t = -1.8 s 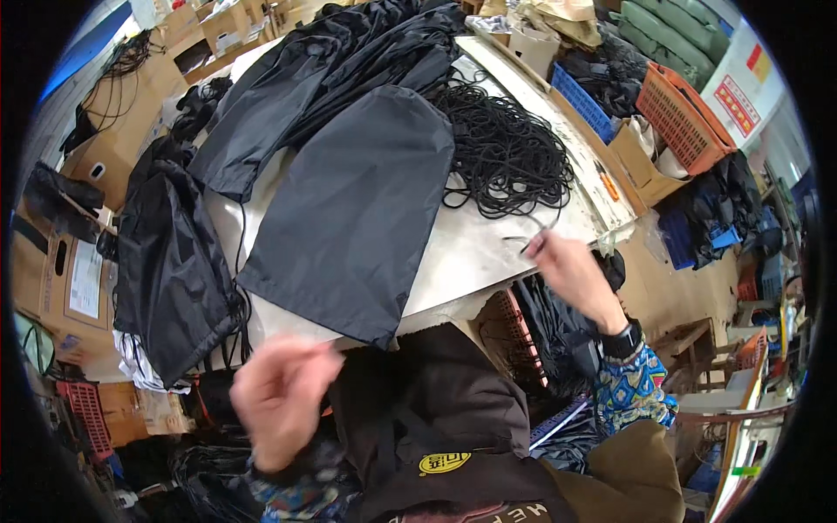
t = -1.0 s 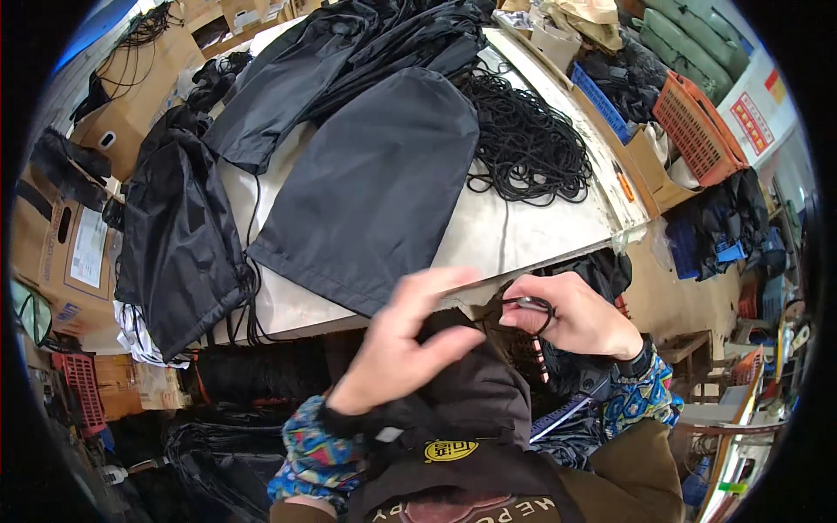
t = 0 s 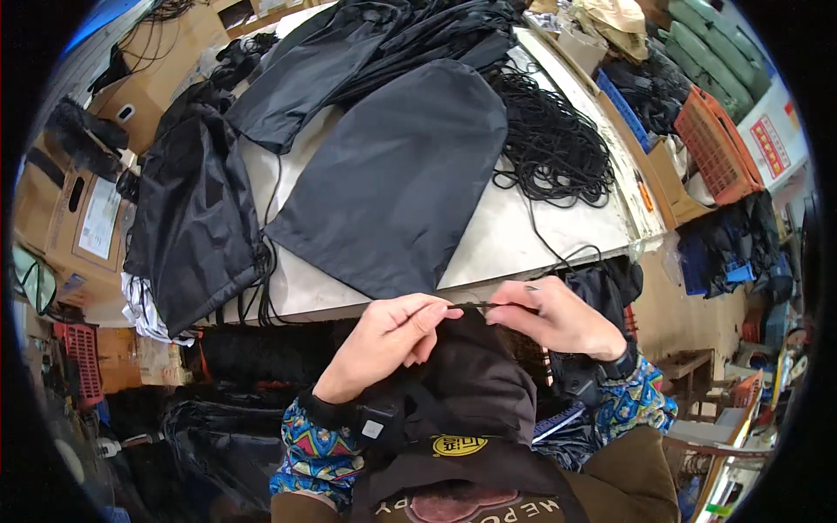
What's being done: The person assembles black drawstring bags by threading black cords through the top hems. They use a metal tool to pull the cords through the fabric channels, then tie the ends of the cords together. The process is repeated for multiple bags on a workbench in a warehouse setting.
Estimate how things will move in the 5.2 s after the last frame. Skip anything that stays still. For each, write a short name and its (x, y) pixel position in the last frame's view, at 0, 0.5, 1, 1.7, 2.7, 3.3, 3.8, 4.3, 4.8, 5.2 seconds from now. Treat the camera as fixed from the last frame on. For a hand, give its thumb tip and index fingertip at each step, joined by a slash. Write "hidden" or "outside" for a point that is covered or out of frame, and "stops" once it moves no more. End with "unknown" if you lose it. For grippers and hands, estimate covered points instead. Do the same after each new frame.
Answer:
black drawstring bag: (395, 180) (395, 180) (395, 180) (395, 180) (404, 182) (400, 186) (398, 186) (409, 187) (468, 171) (464, 145)
black cord: (471, 306) (407, 299) (425, 315) (432, 326) (489, 265) (485, 297) (468, 293) (490, 291) (291, 230) (295, 183)
metal threading tool: (534, 289) (535, 378) (460, 326) (451, 349) (451, 283) (511, 327) (548, 339) (510, 304) (329, 203) (296, 134)
left hand: (442, 308)/(454, 322) (406, 308)/(420, 295) (418, 322)/(428, 314) (425, 326)/(437, 325) (424, 294)/(427, 312) (420, 286)/(426, 297) (429, 289)/(436, 295) (478, 294)/(474, 310) (478, 278)/(488, 303) (486, 253)/(487, 250)
right hand: (497, 318)/(497, 312) (499, 340)/(487, 331) (473, 344)/(460, 347) (464, 362)/(459, 364) (450, 311)/(459, 302) (476, 320)/(486, 322) (460, 317)/(465, 309) (530, 317)/(523, 303) (516, 301)/(513, 290) (504, 284)/(512, 279)

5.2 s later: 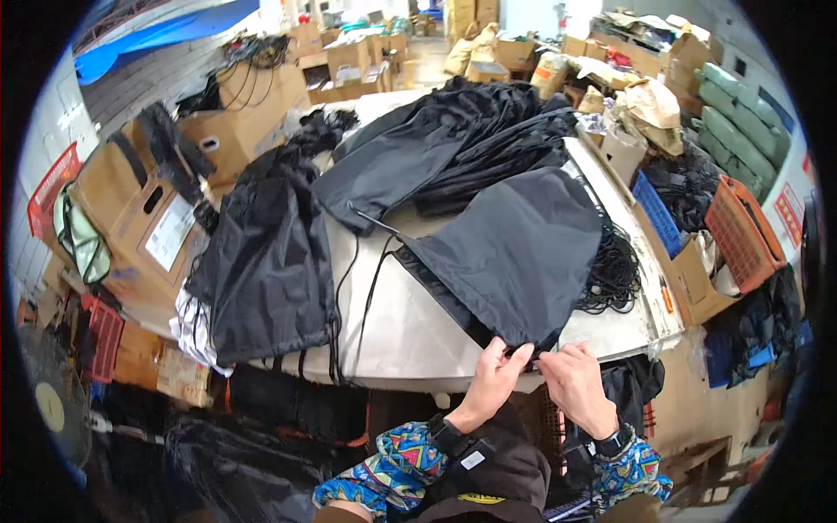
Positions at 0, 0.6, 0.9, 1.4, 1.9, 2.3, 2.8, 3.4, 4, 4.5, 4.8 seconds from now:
black drawstring bag: (517, 255) (523, 263) (508, 286) (512, 287) (515, 278) (520, 281) (529, 281) (520, 267) (564, 284) (593, 338) (576, 352)
black cord: (379, 268) (611, 349) (442, 373) (534, 360) (512, 351) (522, 378) (523, 387) (531, 395) (476, 180) (706, 303) (704, 333)
metal threading tool: (386, 228) (422, 341) (389, 303) (533, 349) (510, 346) (520, 377) (598, 444) (539, 399) (473, 175) (735, 289) (769, 334)
left hand: (526, 346)/(527, 343) (429, 325)/(432, 320) (411, 366)/(417, 349) (472, 397)/(469, 396) (483, 383)/(481, 382) (485, 370)/(482, 381) (514, 380)/(504, 393) (449, 316)/(457, 335) (529, 369)/(531, 366) (476, 372)/(471, 367) (483, 347)/(471, 307)
right hand: (537, 371)/(544, 368) (751, 333)/(744, 317) (678, 351)/(669, 344) (520, 362)/(522, 377) (522, 356)/(508, 365) (536, 393)/(535, 383) (525, 406)/(529, 395) (563, 420)/(562, 405) (544, 395)/(540, 392) (764, 283)/(755, 283) (791, 335)/(790, 316)

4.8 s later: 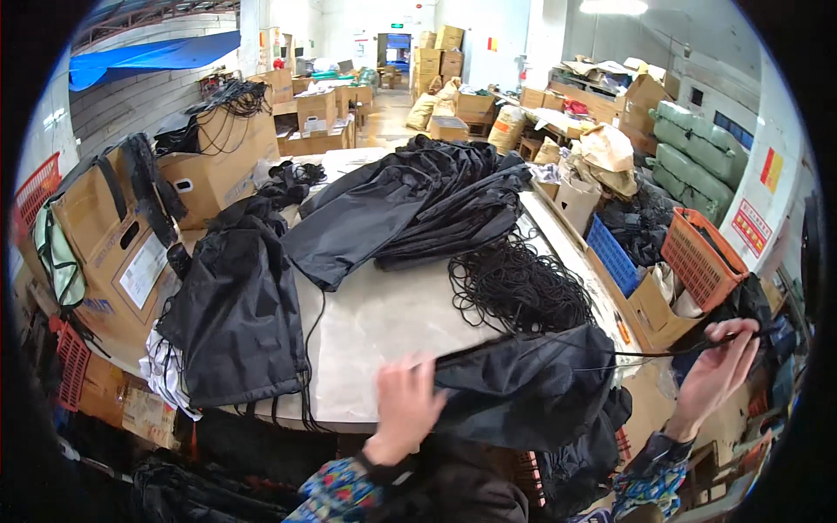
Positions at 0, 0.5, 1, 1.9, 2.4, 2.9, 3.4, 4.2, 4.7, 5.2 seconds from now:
black drawstring bag: (530, 386) (511, 378) (201, 279) (221, 320) (229, 282) (232, 300) (237, 293) stops
black cord: hidden hidden hidden hidden hidden hidden (472, 326) (467, 378) (487, 390) (455, 416)
metal threading tool: (722, 340) hidden hidden (564, 364) (578, 372) (542, 343) (504, 314) (460, 424) (573, 323) (457, 417)
left hand: (443, 390)/(428, 354) (457, 327)/(445, 329) (111, 330)/(116, 328) (248, 279)/(236, 266) (262, 241)/(257, 235) (230, 253)/(229, 250) (467, 342)/(469, 331) (448, 409)/(450, 405) (198, 426)/(207, 420) (401, 405)/(426, 398)
right hand: (747, 334)/(742, 319) (701, 350)/(704, 331) (666, 344)/(667, 333) (573, 377)/(571, 371) (579, 385)/(582, 379) (553, 366)/(550, 355) (522, 329)/(517, 325) (485, 429)/(476, 431) (588, 334)/(583, 335) (479, 429)/(472, 439)

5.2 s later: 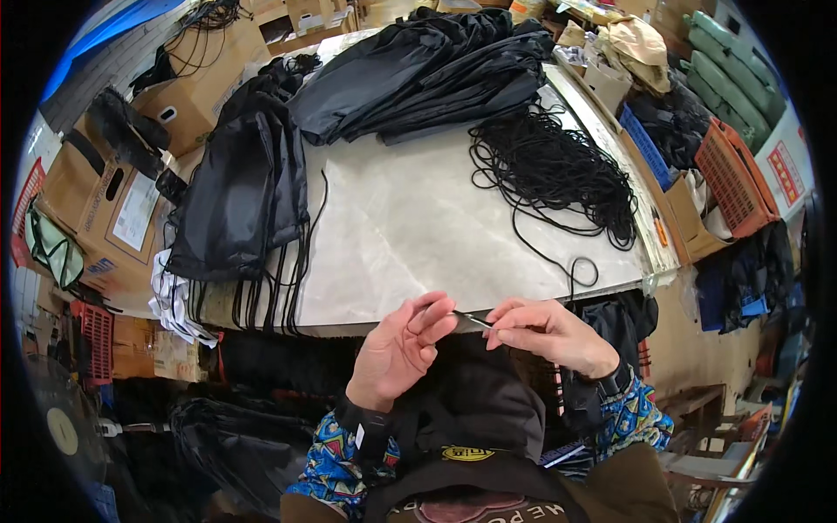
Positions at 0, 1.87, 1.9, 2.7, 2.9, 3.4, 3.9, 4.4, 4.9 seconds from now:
black drawstring bag: (369, 78) (369, 78) (369, 78) (460, 196) (458, 220) (469, 214) (479, 212) (472, 209) (464, 208)
black cord: (473, 319) (543, 290) (558, 267) (554, 258) (560, 271) (560, 276) (562, 277) (498, 312) (481, 316)
metal threading tool: (476, 320) (598, 303) (603, 287) (481, 266) (571, 321) (504, 300) (484, 309) (533, 341) (483, 322)
left hand: (409, 304)/(440, 295) (503, 262)/(504, 252) (520, 278)/(522, 267) (464, 294)/(465, 269) (372, 303)/(378, 305) (442, 311)/(442, 320) (463, 312)/(468, 320) (457, 300)/(468, 303) (451, 300)/(460, 300)
right hand: (502, 338)/(493, 349) (589, 324)/(576, 329) (598, 311)/(582, 319) (510, 290)/(497, 268) (518, 296)/(502, 272) (504, 318)/(506, 311) (489, 322)/(490, 314) (503, 335)/(505, 328) (494, 337)/(493, 332)

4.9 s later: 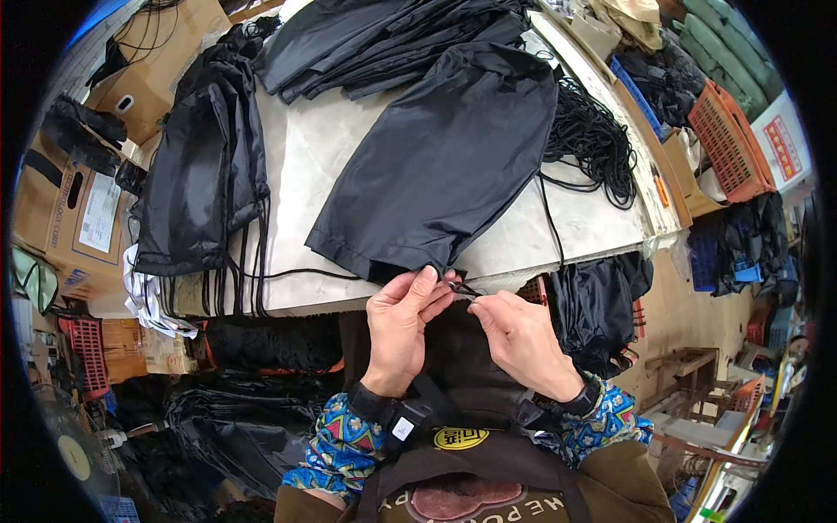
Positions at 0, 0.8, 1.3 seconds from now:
black drawstring bag: (439, 163) (412, 160) (407, 172)
black cord: (466, 289) (485, 278) (328, 277)
metal threading tool: (468, 295) (499, 286) (514, 295)
left hand: (430, 272)/(440, 271) (429, 260)/(435, 266) (442, 253)/(456, 285)
right hand: (481, 313)/(480, 307) (538, 303)/(532, 292) (531, 306)/(528, 302)

